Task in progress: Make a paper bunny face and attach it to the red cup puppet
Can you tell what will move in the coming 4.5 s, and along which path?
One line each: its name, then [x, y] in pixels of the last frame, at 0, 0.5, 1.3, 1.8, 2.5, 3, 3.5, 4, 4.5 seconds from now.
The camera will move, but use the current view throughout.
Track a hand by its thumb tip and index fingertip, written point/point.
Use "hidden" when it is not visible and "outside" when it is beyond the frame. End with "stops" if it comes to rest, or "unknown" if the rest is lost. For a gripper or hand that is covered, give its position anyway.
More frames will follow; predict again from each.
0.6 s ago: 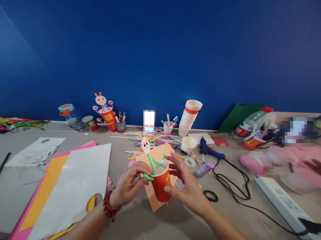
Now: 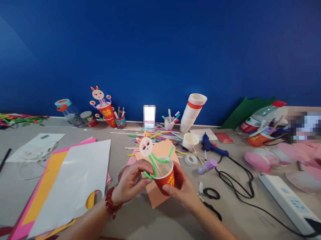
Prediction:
red cup bunny puppet with green straw arms: [164, 178] [164, 178] [164, 182] [163, 182] [157, 186] [162, 195] [165, 200] [164, 199] [160, 196]
left hand: [150, 179]/[152, 175] [150, 173]/[154, 161] [151, 172]/[164, 169] [151, 174]/[161, 171] [146, 170]/[164, 177] [152, 179]/[169, 191] [156, 183]/[171, 192] [155, 181]/[168, 188] [151, 175]/[167, 201]
right hand: [164, 187]/[163, 162] [159, 190]/[164, 165] [155, 194]/[165, 169] [155, 196]/[166, 167] [167, 194]/[167, 168] [178, 178]/[172, 169] [175, 182]/[172, 173] [174, 180]/[171, 175] [171, 186]/[171, 189]

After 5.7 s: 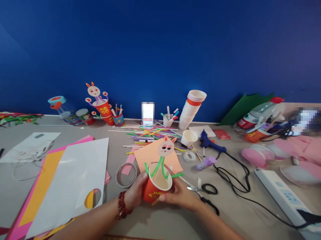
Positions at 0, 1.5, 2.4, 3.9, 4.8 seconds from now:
left hand: [149, 171]/[160, 171] [150, 171]/[165, 177] [150, 175]/[157, 166] [151, 177]/[157, 164] [154, 178]/[152, 164]
right hand: [163, 201]/[154, 169] [163, 194]/[155, 170] [158, 185]/[152, 177] [157, 183]/[154, 181] [160, 180]/[160, 181]

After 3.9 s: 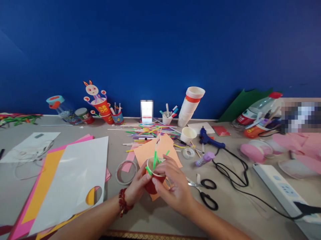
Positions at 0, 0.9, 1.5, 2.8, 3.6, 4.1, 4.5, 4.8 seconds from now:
red cup bunny puppet with green straw arms: [154, 178] [159, 176] [161, 177] [162, 178] [162, 178] [162, 178] [161, 176] [159, 176]
left hand: [151, 173]/[157, 161] [153, 174]/[151, 160] [153, 174]/[156, 171] [154, 176]/[155, 176] [154, 176]/[154, 175] [154, 175]/[155, 176] [153, 175]/[153, 174] [150, 171]/[150, 172]
right hand: [157, 179]/[154, 177] [160, 175]/[159, 177] [159, 175]/[159, 175] [160, 178]/[160, 178] [160, 178]/[160, 178] [159, 178]/[159, 178] [158, 178]/[157, 174] [185, 180]/[181, 170]

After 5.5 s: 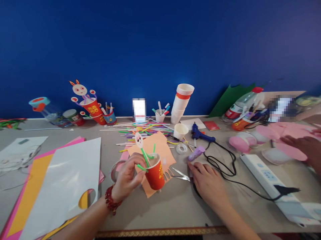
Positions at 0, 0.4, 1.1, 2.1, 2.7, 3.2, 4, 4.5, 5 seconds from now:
red cup bunny puppet with green straw arms: [154, 173] [153, 172] [153, 172] [156, 170] [156, 170] [156, 170] [156, 170] [157, 168] [153, 195]
left hand: [144, 169]/[145, 169] [143, 168]/[143, 168] [141, 169]/[141, 170] [144, 172]/[147, 167] [144, 171]/[147, 168] [144, 171]/[145, 171] [144, 171]/[146, 170] [140, 167]/[142, 167] [136, 178]/[136, 178]
right hand: [195, 173]/[189, 164] [188, 174]/[184, 166] [153, 185]/[148, 159] [154, 184]/[156, 153] [154, 184]/[156, 152] [154, 185]/[156, 152] [155, 183]/[157, 151] [163, 182]/[159, 151] [166, 181]/[160, 164]

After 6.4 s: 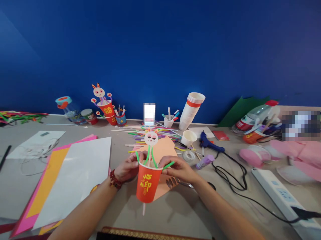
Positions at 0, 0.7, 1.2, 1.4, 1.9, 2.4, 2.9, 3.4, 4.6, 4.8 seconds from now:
red cup bunny puppet with green straw arms: [148, 181] [147, 179] [148, 176] [148, 175] [149, 173] [147, 164] [124, 149] [121, 147] stops
left hand: [140, 165]/[140, 164] [139, 163]/[141, 163] [141, 160]/[142, 158] [141, 159]/[143, 156] [138, 158]/[148, 152] [145, 162]/[146, 145] [126, 144]/[126, 141] [122, 143]/[119, 136] [120, 144]/[116, 134] [119, 141]/[116, 134]
right hand: [163, 173]/[160, 170] [162, 171]/[159, 170] [162, 168]/[159, 166] [163, 167]/[159, 165] [162, 165]/[159, 163] [164, 159]/[161, 149] [182, 186]/[177, 185] stops

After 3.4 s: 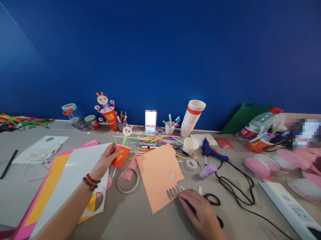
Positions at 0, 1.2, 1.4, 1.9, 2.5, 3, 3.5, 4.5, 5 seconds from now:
white paper sheet with a round hole: [74, 179] [74, 179] [74, 179] [74, 179] [84, 182] [85, 186] hidden [178, 197] [173, 197]
yellow paper sheet with round holes: [50, 185] [50, 185] [50, 185] [50, 185] [50, 185] [50, 185] [50, 185] [79, 202] [83, 177]
left hand: [123, 150]/[120, 142] [120, 151]/[117, 140] [120, 148]/[117, 141] [120, 148]/[118, 145] [105, 147]/[105, 143] [95, 138]/[93, 142] [130, 139]/[124, 147] [91, 195]/[92, 174] [97, 167]/[102, 157]
right hand: [183, 200]/[177, 197] [183, 199]/[177, 196] [183, 199]/[177, 196] [183, 200]/[178, 197] [183, 198]/[177, 196] [182, 198]/[176, 197] [183, 201]/[178, 199] [206, 203]/[205, 198] [197, 197]/[195, 188]

